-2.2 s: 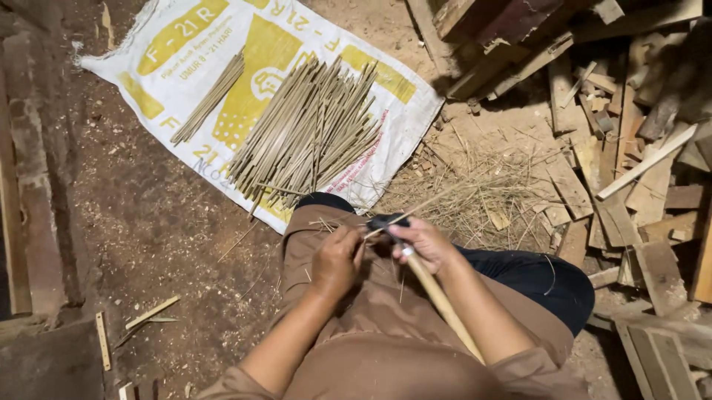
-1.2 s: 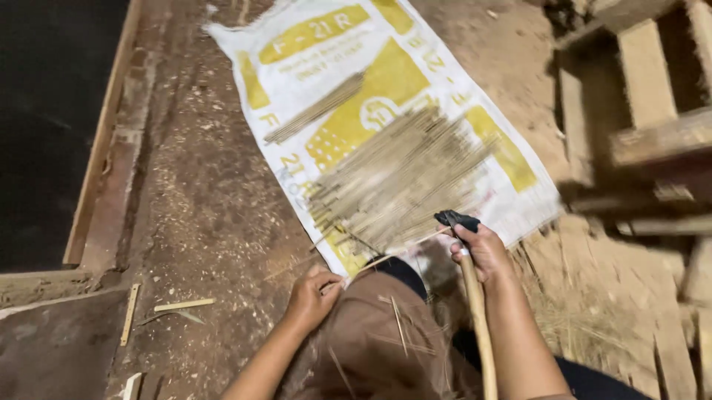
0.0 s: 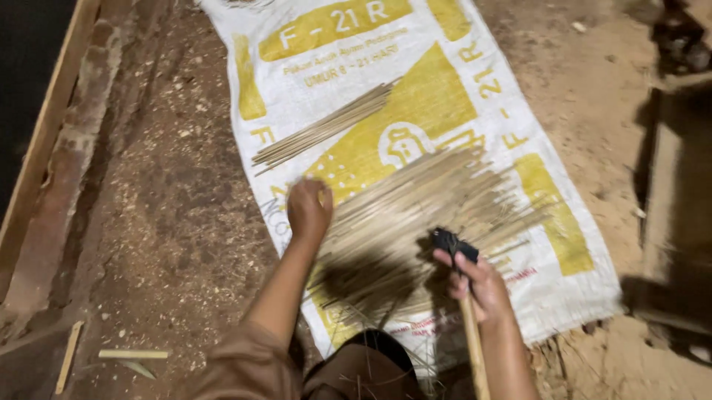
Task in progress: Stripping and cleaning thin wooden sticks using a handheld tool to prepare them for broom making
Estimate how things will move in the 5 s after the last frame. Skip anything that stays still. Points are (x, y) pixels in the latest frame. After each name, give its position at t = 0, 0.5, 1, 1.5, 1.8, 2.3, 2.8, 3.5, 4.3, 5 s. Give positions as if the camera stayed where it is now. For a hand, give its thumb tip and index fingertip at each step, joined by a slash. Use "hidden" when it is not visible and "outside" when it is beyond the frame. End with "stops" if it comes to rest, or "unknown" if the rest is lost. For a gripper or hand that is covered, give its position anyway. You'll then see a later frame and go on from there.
knife with long wooden handle: (471, 328) outside outside outside outside outside outside outside outside outside
left hand: (326, 189)/(322, 188) (389, 297)/(393, 293) outside outside outside outside outside outside outside outside
right hand: (456, 258)/(451, 254) outside outside outside outside outside outside outside outside outside

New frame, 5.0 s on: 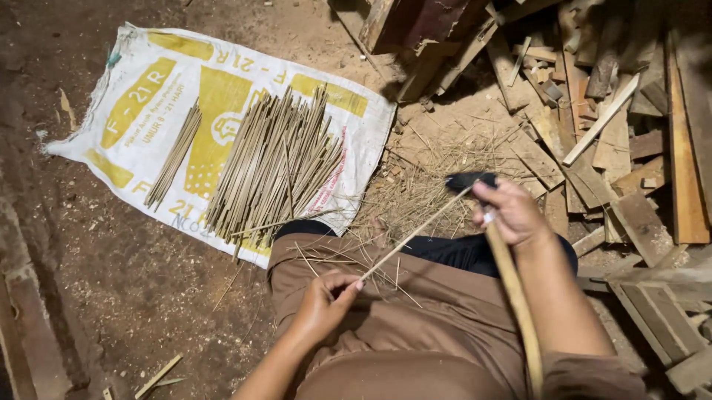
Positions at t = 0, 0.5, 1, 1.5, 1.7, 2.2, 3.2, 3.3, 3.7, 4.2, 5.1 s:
knife with long wooden handle: (507, 270) (502, 278) (500, 280) (504, 283) (486, 288) (473, 299) (472, 292) (426, 304) (468, 294) (443, 295) (471, 290)
thin wooden stick: (413, 236) (410, 238) (412, 237) (412, 242) (414, 232) (413, 233) (403, 234) (408, 229) (388, 235) (382, 238) (364, 278)
left hand: (360, 286)/(365, 283) (359, 285)/(364, 286) (365, 280)/(366, 285) (360, 286)/(362, 286) (364, 277)/(361, 281) (362, 275)/(361, 274) (351, 272)/(350, 271) (363, 260)/(362, 260) (345, 269)/(342, 272) (347, 274)/(343, 273) (365, 281)/(367, 280)
right hand: (476, 188)/(468, 183) (474, 193)/(481, 191) (467, 198)/(458, 193) (476, 198)/(477, 196) (453, 208)/(448, 205) (447, 217)/(454, 210) (438, 206)/(446, 208) (383, 251)/(388, 245) (424, 223)/(422, 215) (397, 232)/(402, 226) (441, 212)/(446, 209)

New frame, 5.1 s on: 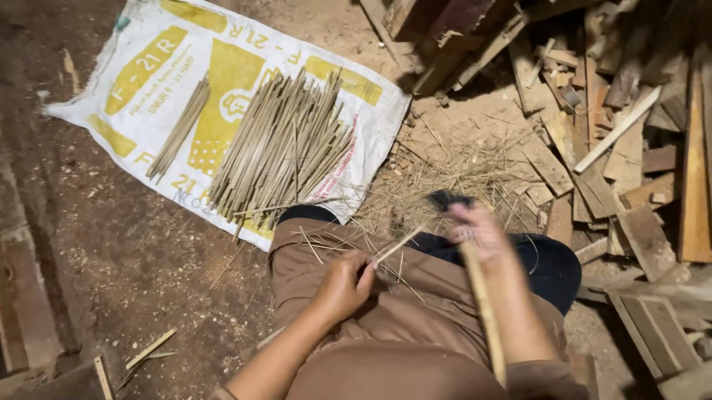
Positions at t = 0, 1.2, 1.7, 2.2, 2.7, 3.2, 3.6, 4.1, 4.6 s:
knife with long wooden handle: (478, 286) (478, 298) (490, 284) (492, 284) (433, 298) (455, 300) (433, 303) (453, 298) (480, 285)
thin wooden stick: (373, 264) (407, 228) (414, 226) stops
left hand: (374, 268)/(376, 267) (360, 267)/(358, 236) (366, 266)/(364, 261) (372, 268)/(373, 264) (379, 263)/(379, 262) (376, 268)/(376, 271) (376, 268)/(383, 261) (371, 267)/(371, 274) (372, 272)/(381, 261)
right hand: (455, 205)/(460, 203) (450, 220)/(451, 217) (466, 202)/(468, 195) (465, 200)/(466, 196) (396, 248)/(400, 244) (413, 231)/(418, 222) (399, 253)/(392, 245) (417, 233)/(419, 212) (446, 198)/(450, 196)

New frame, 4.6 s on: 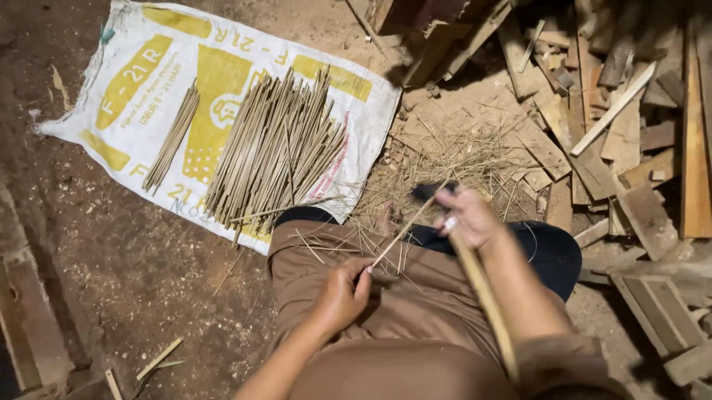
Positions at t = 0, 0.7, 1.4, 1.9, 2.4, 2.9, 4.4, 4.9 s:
knife with long wooden handle: (477, 278) (447, 299) (466, 291) (462, 273) (420, 292) (458, 274) (461, 246) (335, 184)
thin wooden stick: (409, 223) (407, 224) (402, 234) (367, 252) (364, 261) (348, 272) (324, 235) (245, 187)
left hand: (368, 272)/(376, 260) (367, 271)/(383, 264) (360, 277)/(374, 284) (368, 260)/(370, 261) (367, 263)/(370, 263) (361, 266)/(362, 263) (268, 294)/(266, 295) (216, 242)/(217, 240)
right hand: (438, 192)/(443, 190) (404, 239)/(392, 215) (421, 222)/(423, 217) (425, 194)/(426, 189) (377, 249)/(385, 243) (421, 199)/(421, 199) (430, 162)/(436, 164) (283, 137)/(284, 135)

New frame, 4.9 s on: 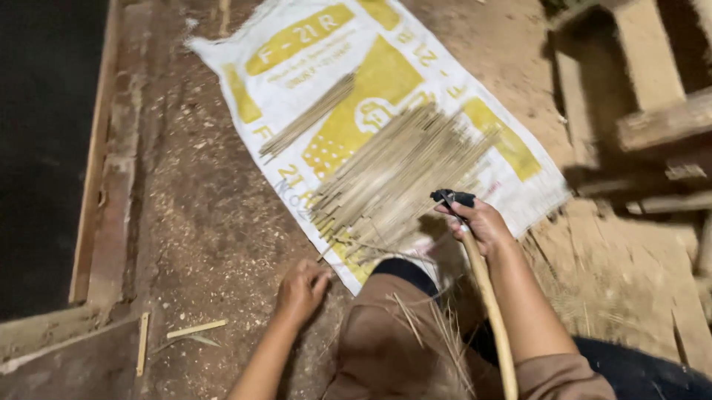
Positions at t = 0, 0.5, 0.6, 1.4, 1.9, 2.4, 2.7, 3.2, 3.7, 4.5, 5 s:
knife with long wooden handle: (486, 289) (396, 188) (393, 187) (510, 271) outside outside outside outside outside outside outside
thin wooden stick: (384, 236) (322, 158) (320, 155) hidden hidden hidden hidden hidden hidden hidden hidden
left hand: (327, 278)/(328, 275) (284, 191)/(283, 189) (282, 185)/(282, 184) (381, 214)/(380, 210) (423, 223)/(419, 219) outside outside outside outside outside outside
right hand: (451, 205)/(449, 200) (370, 124)/(371, 124) (371, 122)/(372, 124) (493, 207)/(488, 205) (597, 333)/(590, 322) outside outside outside outside outside outside

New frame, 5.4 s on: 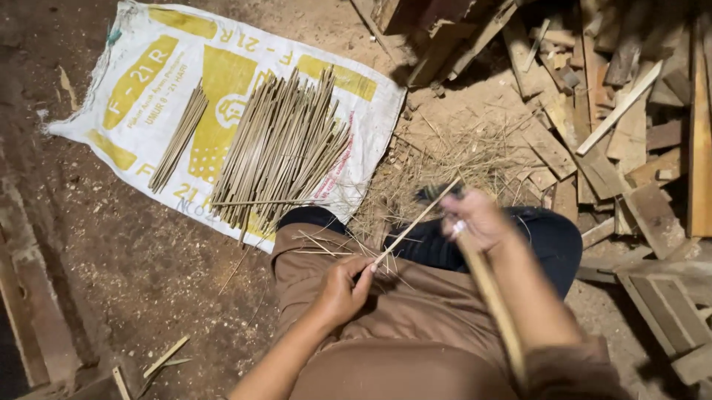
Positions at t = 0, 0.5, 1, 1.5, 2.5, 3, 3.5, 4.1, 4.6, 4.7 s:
knife with long wooden handle: (487, 283) (474, 287) (472, 293) (482, 287) (494, 273) (513, 269) (500, 281) (447, 293) (445, 301) (445, 300)
thin wooden stick: (415, 222) (417, 216) (416, 226) (419, 228) (414, 230) (414, 231) (409, 232) (412, 221) (378, 254) (377, 255)
left hand: (375, 268)/(378, 261) (379, 261)/(388, 253) (377, 267)/(390, 270) (379, 269)/(390, 269) (367, 274)/(373, 270) (371, 273)/(372, 271) (366, 275)/(363, 273) (368, 262)/(367, 261) (379, 263)/(378, 257) (383, 260)/(383, 258)
right hand: (441, 198)/(445, 193) (424, 206)/(432, 201) (429, 217)/(442, 205) (443, 207)/(457, 198) (462, 188)/(472, 186) (490, 173)/(490, 166) (474, 188)/(481, 188) (404, 229)/(414, 224) (399, 236)/(405, 226) (400, 237)/(404, 226)

